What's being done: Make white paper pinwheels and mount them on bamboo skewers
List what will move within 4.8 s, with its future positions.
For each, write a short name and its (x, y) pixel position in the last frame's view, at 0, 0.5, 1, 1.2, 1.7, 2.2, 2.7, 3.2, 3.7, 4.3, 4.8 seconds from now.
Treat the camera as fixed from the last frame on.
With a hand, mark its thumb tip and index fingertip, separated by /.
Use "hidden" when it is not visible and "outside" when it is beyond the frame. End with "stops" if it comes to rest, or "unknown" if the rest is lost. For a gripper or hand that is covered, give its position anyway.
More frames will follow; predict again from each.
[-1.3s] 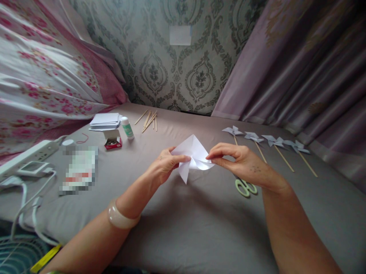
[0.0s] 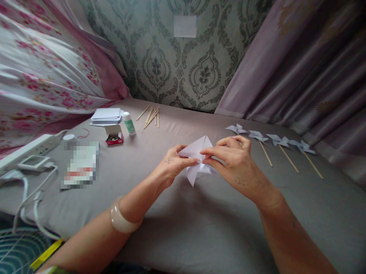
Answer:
left hand: (205, 162)/(195, 150) (205, 162)/(196, 149) (205, 161)/(196, 149) (204, 161)/(196, 148) (204, 161)/(196, 148) (199, 158)/(191, 146) (200, 159)/(193, 149) (199, 156)/(199, 158) (198, 160)/(197, 160) stops
right hand: (205, 157)/(200, 154) (203, 157)/(199, 155) (204, 156)/(199, 154) (204, 156)/(198, 153) (203, 157)/(198, 154) (206, 149)/(204, 144) (198, 157)/(196, 157) (200, 156)/(198, 155) (197, 159)/(196, 159) stops

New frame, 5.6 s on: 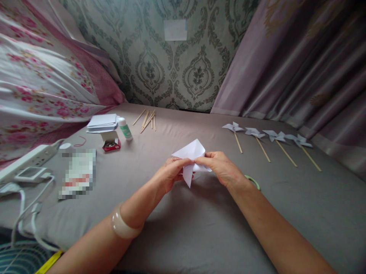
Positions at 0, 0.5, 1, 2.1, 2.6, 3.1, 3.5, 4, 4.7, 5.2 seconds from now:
white paper pinwheel: (193, 160) (192, 161) (195, 163) (193, 164) (191, 162) (191, 162) (197, 161) (194, 160) (198, 150) (196, 152)
left hand: (195, 162)/(195, 165) (194, 163)/(193, 164) (195, 165)/(196, 162) (196, 167)/(195, 166) (195, 165)/(195, 163) (195, 164)/(195, 163) (198, 163)/(197, 164) (196, 163)/(197, 163) (183, 138)/(194, 152) (191, 154)/(190, 155)
right hand: (195, 161)/(193, 161) (194, 162)/(193, 163) (200, 146)/(201, 150) (204, 155)/(200, 158) (199, 160)/(196, 163) (199, 159)/(194, 161) (208, 143)/(200, 154) (193, 163)/(193, 164) (200, 150)/(198, 150) (196, 152)/(194, 155)

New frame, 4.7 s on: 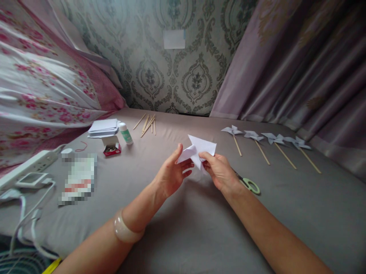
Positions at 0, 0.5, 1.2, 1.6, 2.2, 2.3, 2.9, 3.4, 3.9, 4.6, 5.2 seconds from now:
white paper pinwheel: (197, 154) (195, 156) (196, 157) (192, 159) (189, 157) (186, 155) (185, 154) (187, 156) stops
left hand: (182, 143)/(193, 156) (191, 158)/(190, 159) (194, 160)/(189, 161) (192, 158)/(189, 158) (187, 157)/(184, 159) (184, 155)/(181, 157) (184, 155)/(179, 158) (186, 157)/(183, 159) (190, 160)/(187, 163) (191, 159)/(189, 159) (191, 158)/(189, 159)
right hand: (199, 154)/(198, 153) (195, 156)/(194, 159) (196, 155)/(196, 156) (191, 158)/(191, 158) (192, 155)/(190, 159) (199, 148)/(195, 157) (201, 148)/(201, 150) (200, 153)/(198, 155) (196, 159)/(193, 161) (194, 160)/(193, 165) (195, 160)/(194, 165)

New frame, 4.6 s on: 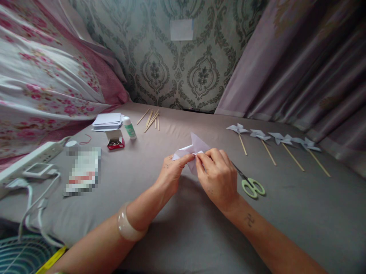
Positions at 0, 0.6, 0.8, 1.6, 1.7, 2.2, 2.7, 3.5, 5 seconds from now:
left hand: (196, 156)/(194, 155) (196, 155)/(194, 155) (196, 155)/(194, 156) (195, 153)/(192, 154) (195, 152)/(192, 154) (195, 152)/(192, 152) (191, 150)/(187, 150) (193, 152)/(190, 149) (195, 160)/(194, 158)
right hand: (199, 157)/(198, 162) (200, 157)/(199, 163) (200, 158)/(199, 163) (198, 162)/(195, 156) (197, 163)/(195, 156) (202, 158)/(198, 153) (217, 144)/(217, 138) (212, 143)/(210, 151) (205, 162)/(198, 163)

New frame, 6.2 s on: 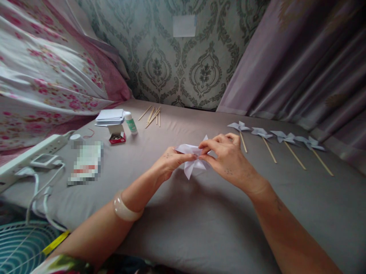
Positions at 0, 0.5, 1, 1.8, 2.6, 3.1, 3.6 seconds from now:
white paper pinwheel: (196, 157) (196, 157) (196, 157) (195, 158) (193, 152) (193, 151) (190, 150)
left hand: (198, 157)/(198, 154) (198, 158)/(198, 155) (196, 158)/(196, 158) (201, 161)/(200, 158) (196, 154)/(197, 152) (195, 153)/(195, 151) (191, 151)/(189, 150)
right hand: (202, 151)/(198, 150) (202, 151)/(200, 151) (203, 153)/(200, 151) (202, 155)/(200, 153) (194, 151)/(192, 153) (193, 149)/(192, 152) (193, 145)/(191, 148)

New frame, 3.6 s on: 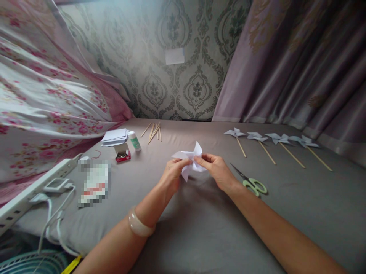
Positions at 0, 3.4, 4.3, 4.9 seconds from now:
white paper pinwheel: (192, 161) (179, 152) (185, 152) (185, 151)
small metal thumbtack: hidden (126, 147) (187, 155) (188, 155)
left hand: (193, 162)/(192, 161) (176, 151)/(174, 155) (186, 153)/(186, 155) (188, 153)/(189, 153)
right hand: (195, 156)/(193, 159) (126, 150)/(127, 151) (190, 154)/(189, 156) (192, 155)/(189, 156)

